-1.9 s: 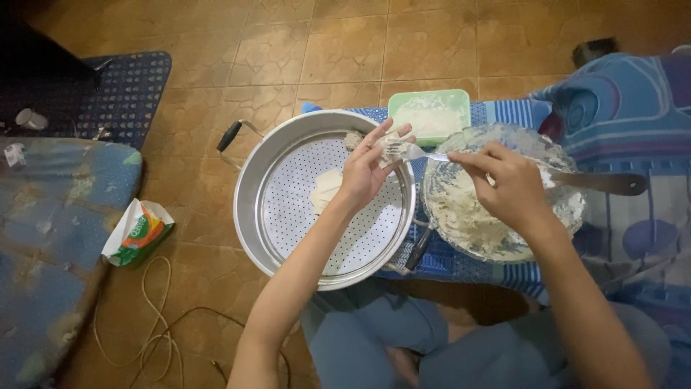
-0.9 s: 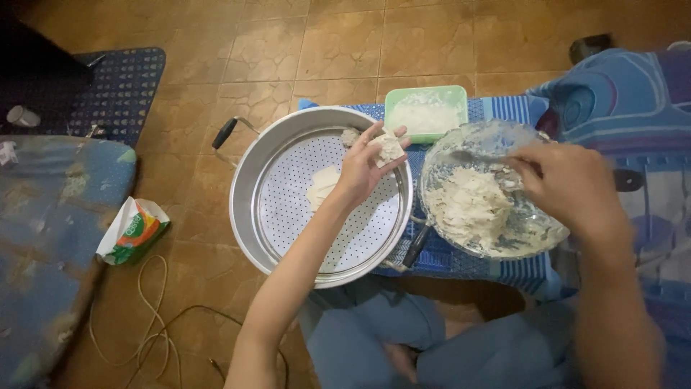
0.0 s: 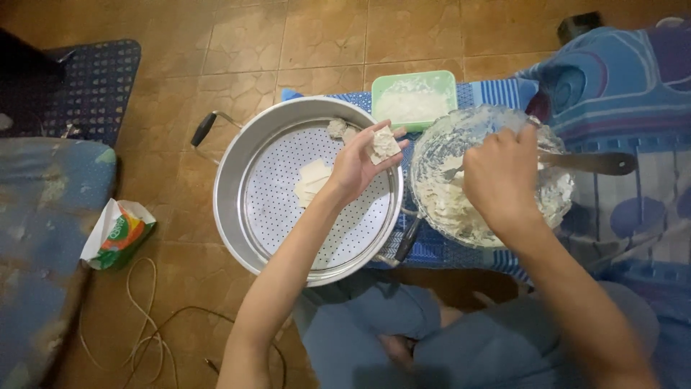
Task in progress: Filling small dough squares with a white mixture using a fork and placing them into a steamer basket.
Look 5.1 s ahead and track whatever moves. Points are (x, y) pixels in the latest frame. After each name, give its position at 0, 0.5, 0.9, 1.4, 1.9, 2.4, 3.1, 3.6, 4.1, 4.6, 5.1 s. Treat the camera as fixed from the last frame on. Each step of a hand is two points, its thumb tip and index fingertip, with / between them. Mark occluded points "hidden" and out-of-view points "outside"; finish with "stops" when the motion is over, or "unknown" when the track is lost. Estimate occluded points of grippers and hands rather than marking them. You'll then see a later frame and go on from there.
metal fork: (462, 170) (470, 162) (453, 139) (438, 141) (430, 144) (419, 154) (420, 154) (423, 147) (426, 149) (416, 152) (428, 142)
dough square with white filling: (382, 145) (382, 147) (387, 149) (388, 147) (383, 141) (377, 141) (371, 143) (369, 135) stops
left hand: (373, 134)/(390, 120) (371, 137)/(389, 123) (372, 131)/(396, 123) (383, 141)/(397, 123) (371, 138)/(383, 115) (366, 137)/(376, 108) (358, 130)/(371, 108) (362, 137)/(368, 105) (356, 129)/(372, 111) (352, 126)/(368, 110) (350, 124)/(368, 111)
right hand: (483, 155)/(484, 166) (480, 156)/(488, 154) (478, 145)/(473, 136) (464, 151)/(447, 136) (468, 159)/(440, 143) (451, 158)/(422, 153) (452, 159)/(425, 156) (459, 155)/(432, 149) (458, 154)/(434, 150) (442, 163)/(420, 154) (459, 155)/(436, 145)

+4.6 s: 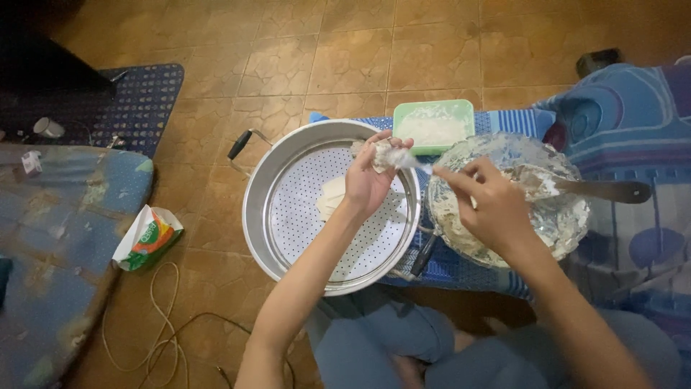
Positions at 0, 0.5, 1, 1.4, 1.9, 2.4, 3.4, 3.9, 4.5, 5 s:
metal fork: (431, 170) (443, 161) (482, 193) (475, 187) (486, 190) (497, 178) (443, 174) (441, 171) (450, 163) (438, 175)
dough square with white filling: (382, 155) (383, 153) (390, 164) (395, 170) (388, 167) (388, 164) (392, 168) (390, 164) stops
left hand: (371, 144)/(387, 129) (368, 141)/(387, 130) (385, 147)/(401, 143) (389, 156)/(408, 152) (381, 153)/(399, 147) (380, 150)/(402, 147) (393, 152)/(409, 138) (392, 157)/(401, 138) (385, 157)/(392, 130) (386, 158)/(394, 128)
right hand: (456, 181)/(435, 172) (473, 174)/(450, 163) (504, 180)/(507, 188) (483, 182)/(496, 189) (492, 198)/(497, 189) (513, 188)/(517, 179) (462, 185)/(448, 178) (470, 182)/(448, 170) (472, 176)/(453, 167) (465, 184)/(444, 181)

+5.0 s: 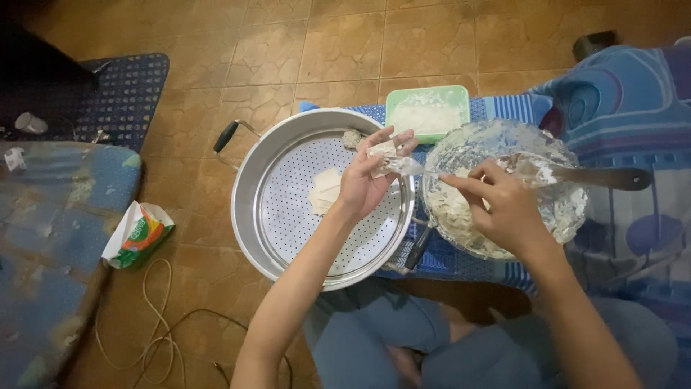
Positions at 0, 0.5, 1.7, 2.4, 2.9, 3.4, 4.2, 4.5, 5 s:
metal fork: (437, 174) (434, 174) (440, 171) (443, 168) (432, 177) (438, 173) (448, 172) (450, 167) (444, 171)
left hand: (382, 156)/(390, 125) (380, 153)/(388, 126) (372, 146)/(392, 129) (375, 151)/(375, 122) (377, 153)/(376, 121) (374, 150)/(380, 122) (383, 158)/(389, 129) (381, 155)/(383, 127) (378, 155)/(381, 127)
right hand: (465, 184)/(443, 180) (463, 185)/(438, 178) (474, 187)/(445, 176) (472, 182)/(448, 172) (459, 191)/(436, 182) (473, 187)/(445, 179) (483, 182)/(454, 176) (480, 176)/(458, 168) (475, 183)/(449, 174)

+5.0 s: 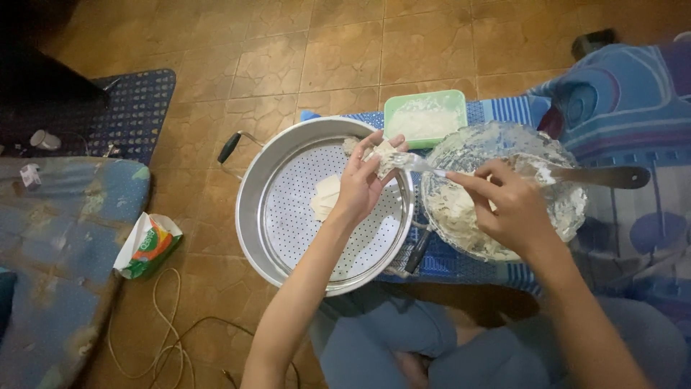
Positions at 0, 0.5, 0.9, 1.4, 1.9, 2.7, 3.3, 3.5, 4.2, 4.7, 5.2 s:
metal fork: (442, 172) (500, 176) (486, 190) (478, 189) (495, 171) (453, 176) (467, 166) (466, 162) (452, 171) (455, 166) (450, 170)
dough square with white filling: (384, 158) (383, 162) (387, 168) (387, 166) (389, 168) (396, 191) (397, 179) (396, 176) (395, 173) stops
left hand: (377, 157)/(379, 130) (376, 157)/(388, 141) (381, 153)/(398, 148) (385, 160)/(396, 147) (385, 159)/(396, 147) (403, 179)/(421, 163) (399, 170)/(413, 154) (396, 166)/(410, 148) (398, 161)/(405, 146) (392, 162)/(401, 142) (390, 164)/(397, 138)
right hand: (473, 183)/(447, 174) (519, 182)/(518, 172) (508, 185)/(516, 187) (483, 191)/(494, 191) (506, 178)/(511, 169) (473, 185)/(461, 173) (494, 172)/(480, 159) (491, 169)/(481, 156) (480, 182)/(464, 166) (476, 176)/(466, 161) (472, 177)/(461, 166)

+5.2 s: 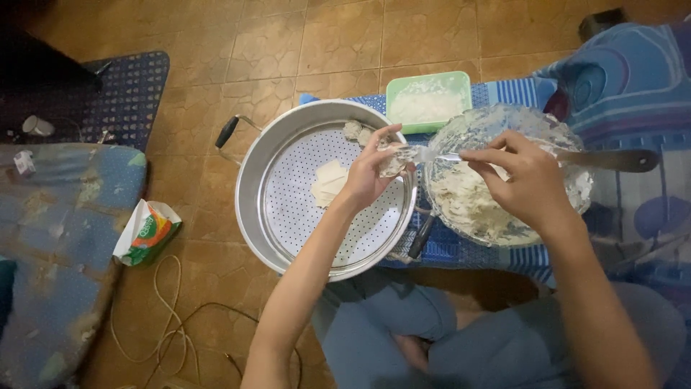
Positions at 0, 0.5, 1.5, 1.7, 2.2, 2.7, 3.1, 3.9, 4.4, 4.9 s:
metal fork: (453, 158) (456, 155) (519, 196) (543, 205) (549, 210) (516, 196) (510, 189) (458, 163) (464, 155) (466, 149)
left hand: (391, 152)/(399, 125) (388, 155)/(399, 124) (401, 156)/(402, 132) (405, 158)/(403, 133) (400, 157)/(401, 133) (401, 158)/(403, 133) (389, 145)/(405, 136) (404, 159)/(415, 135) (401, 161)/(411, 130) (395, 152)/(402, 125)
right hand: (476, 164)/(465, 153) (477, 161)/(469, 152) (534, 199)/(547, 197) (564, 208)/(576, 211) (568, 212)/(574, 212) (536, 194)/(548, 188) (528, 188)/(541, 181) (470, 173)/(461, 162) (488, 163)/(478, 146) (486, 160)/(479, 143)

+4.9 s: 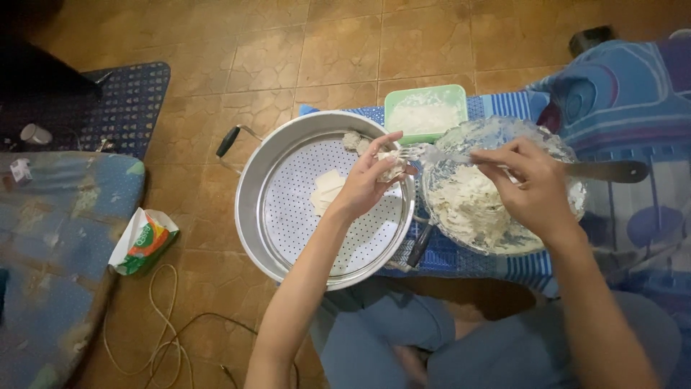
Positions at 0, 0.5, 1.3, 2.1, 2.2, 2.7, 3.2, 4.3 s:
metal fork: (462, 158) (454, 164) (454, 164) (458, 156) (451, 167) (443, 167) (458, 155) (453, 158)
dough square with white filling: (391, 166) (387, 163) (391, 168) (386, 158) (384, 156) (384, 155) (389, 152) (393, 157)
left hand: (393, 161)/(399, 134) (389, 162)/(395, 131) (394, 169)/(393, 125) (386, 158)/(381, 120) (385, 158)/(379, 120) (379, 150)/(372, 116) (381, 153)/(392, 129) (387, 158)/(397, 134)
right hand: (482, 168)/(475, 152) (478, 176)/(465, 162) (484, 176)/(467, 163) (485, 171)/(469, 154) (478, 179)/(461, 165) (467, 172)/(455, 167) (481, 159)/(468, 156) (479, 164)/(467, 158)

